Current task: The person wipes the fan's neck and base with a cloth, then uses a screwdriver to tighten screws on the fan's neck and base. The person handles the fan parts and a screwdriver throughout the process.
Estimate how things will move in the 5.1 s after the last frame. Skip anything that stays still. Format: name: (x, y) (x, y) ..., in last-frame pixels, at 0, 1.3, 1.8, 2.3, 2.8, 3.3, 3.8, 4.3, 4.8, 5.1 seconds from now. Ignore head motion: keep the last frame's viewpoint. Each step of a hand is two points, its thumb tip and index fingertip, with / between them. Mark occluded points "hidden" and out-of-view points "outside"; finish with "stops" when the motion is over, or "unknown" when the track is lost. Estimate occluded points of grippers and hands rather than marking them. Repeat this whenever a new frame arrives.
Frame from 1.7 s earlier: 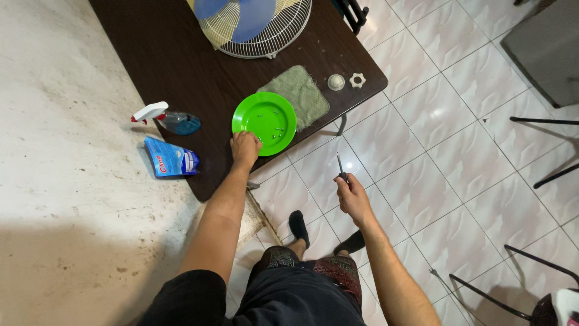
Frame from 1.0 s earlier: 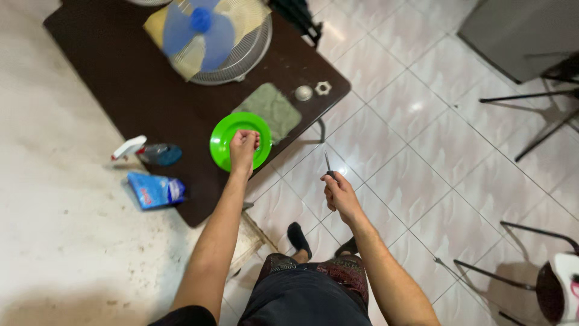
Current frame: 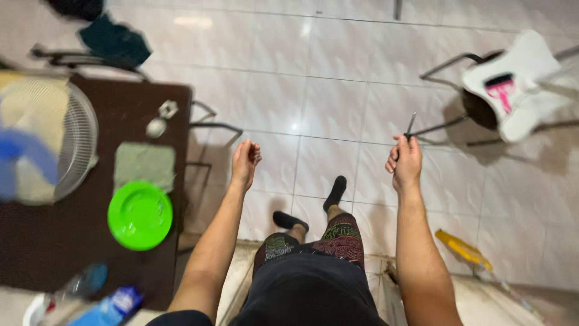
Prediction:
black-handled screwdriver: (408, 134) (383, 105) (381, 108) (382, 114) (420, 121) (443, 138) (448, 164) (559, 121) hidden hidden
white pedestal fan body: (527, 83) (527, 83) (527, 83) (527, 83) (527, 83) (527, 83) (527, 83) (527, 83) outside outside
left hand: (247, 142)/(252, 145) (323, 135)/(318, 131) (321, 135)/(322, 134) (318, 136)/(317, 137) (320, 134)/(317, 136) (332, 123)/(331, 125) (374, 87)/(375, 89) (513, 35)/(519, 35) outside outside
right hand: (402, 138)/(397, 140) (379, 107)/(377, 107) (376, 112)/(375, 111) (377, 117)/(375, 116) (420, 121)/(413, 119) (439, 138)/(428, 132) (457, 161)/(446, 159) (556, 117)/(537, 124) outside outside

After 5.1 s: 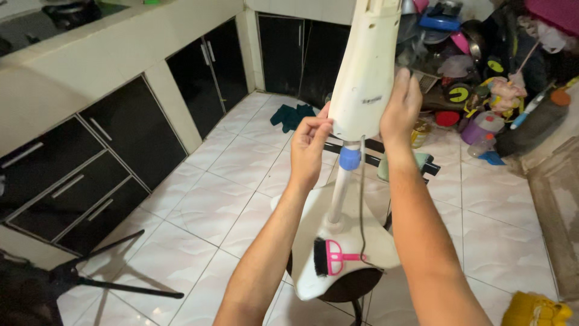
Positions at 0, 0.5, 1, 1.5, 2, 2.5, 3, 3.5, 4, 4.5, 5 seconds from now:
black-handled screwdriver: hidden hidden (419, 151) (423, 162) (433, 140) (426, 151) (407, 156) (409, 155) (393, 156) (402, 149) (386, 147)
white pedestal fan body: (352, 145) (348, 138) (414, 133) (414, 133) (414, 133) (414, 133) (407, 137) (401, 142) (395, 142) (392, 138) (380, 133)
small metal screw: hidden hidden (362, 155) (377, 154) (378, 143) (367, 144) (375, 143) (384, 142) (374, 143) (381, 134) (372, 133)
left hand: (328, 125)/(330, 123) (354, 158)/(349, 153) (363, 158)/(356, 153) (370, 159)/(368, 151) (379, 147)/(376, 143) (371, 145)/(345, 134) (364, 148)/(338, 118) (356, 150)/(340, 121) (352, 149)/(336, 120) (350, 140)/(334, 113) (332, 134)/(317, 113)
right hand: (404, 72)/(388, 80) (377, 51)/(358, 50) (420, 155)/(424, 147) (425, 168)/(427, 159) (436, 143)/(435, 140) (431, 153)/(428, 150) (412, 164)/(414, 153) (413, 169)/(418, 148) (401, 177)/(407, 165) (408, 165)/(412, 151) (395, 171)/(393, 146)

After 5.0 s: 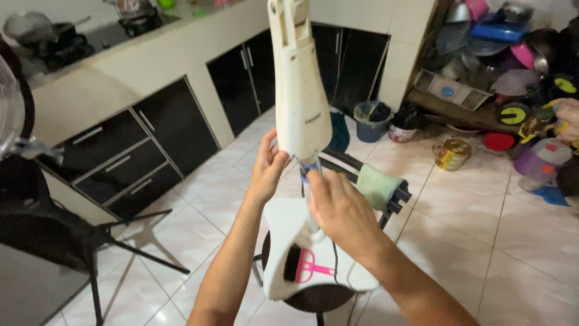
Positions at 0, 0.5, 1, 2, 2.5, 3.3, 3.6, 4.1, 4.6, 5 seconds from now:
black-handled screwdriver: (307, 172) (309, 173) (313, 173) (312, 172) (314, 176) (346, 181) (338, 181) (339, 189) (332, 185) (331, 180)
white pedestal fan body: (308, 158) (307, 162) (304, 163) (304, 163) (310, 166) (313, 169) (315, 169) (304, 178) stops
small metal screw: (295, 157) (294, 156) (293, 156) (295, 157) (297, 160) (314, 165) (312, 165) (309, 170) stops
left hand: (285, 150)/(280, 128) (285, 149)/(281, 130) (287, 149)/(282, 129) (292, 151)/(287, 127) (292, 152)/(290, 129) (305, 163)/(295, 140) (301, 163)/(295, 140) (329, 129)/(281, 67) (315, 108)/(292, 63) (304, 131)/(289, 87)
right hand: (312, 196)/(311, 172) (312, 189)/(297, 165) (323, 173)/(315, 158) (324, 189)/(319, 176) (323, 199)/(324, 186) (338, 188)/(341, 172) (337, 197)/(340, 179) (338, 199)/(346, 189) (339, 188)/(340, 197) (341, 196)/(338, 183)

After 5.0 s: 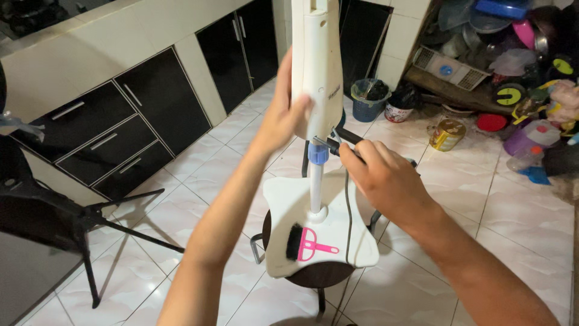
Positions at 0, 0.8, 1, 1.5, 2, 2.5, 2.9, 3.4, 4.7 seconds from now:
small metal screw: (315, 137) (320, 135) (319, 133) (318, 134) (313, 145) (314, 148) (314, 142) stops
left hand: (311, 98)/(294, 50) (307, 118)/(297, 83) (308, 117)/(299, 82) (304, 116)/(301, 79) (323, 97)/(292, 47) (319, 97)/(295, 51) (297, 128)/(296, 91) (296, 124)/(295, 90) (300, 135)/(300, 113)
right hand: (350, 165)/(347, 152) (349, 146)/(348, 141) (340, 167)/(347, 138) (343, 162)/(346, 142) (339, 170)/(342, 153) (349, 171)/(340, 148) (341, 161)/(341, 153) (334, 161)/(337, 141) (346, 155)/(351, 153)

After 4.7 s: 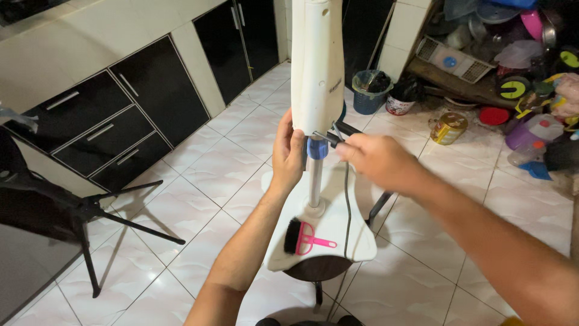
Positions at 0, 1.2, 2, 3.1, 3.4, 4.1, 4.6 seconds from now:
black-handled screwdriver: (335, 140) hidden (336, 149) (350, 163) (344, 160) (331, 145) (337, 149)
left hand: (300, 130)/(299, 107) (307, 134)/(299, 108) (308, 136)/(299, 111) (301, 109)/(290, 69) (298, 135)/(289, 105) (326, 168)/(321, 157) (327, 170)/(323, 160)
right hand: (346, 150)/(352, 148) (352, 167)/(326, 153) (337, 159)/(354, 168) (352, 175)/(350, 156) (352, 173)/(331, 145) (337, 143)/(329, 161) (336, 149)/(343, 144)

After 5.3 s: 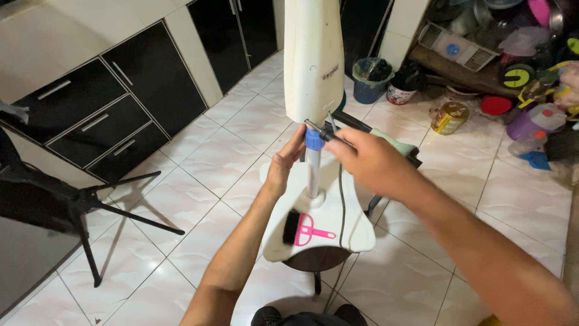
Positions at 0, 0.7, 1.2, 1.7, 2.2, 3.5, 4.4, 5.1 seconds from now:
black-handled screwdriver: (328, 137) (337, 134) (328, 138) (320, 135) (322, 102) (333, 182) outside outside
white pedestal fan body: (314, 127) (317, 122) (313, 127) (306, 123) (316, 92) (303, 73) outside outside
small metal screw: (307, 120) (311, 119) (308, 118) (298, 116) (304, 83) hidden hidden hidden
left hand: (275, 156)/(301, 126) (303, 112)/(290, 76) (300, 110)/(291, 74) (293, 107)/(292, 71) (294, 81)/(290, 51) (284, 63)/outside outside outside
right hand: (332, 148)/(336, 150) (349, 144)/(321, 123) (332, 140)/(340, 140) (315, 136)/(323, 137) (323, 119)/(334, 108) (325, 151)/(319, 169) outside outside

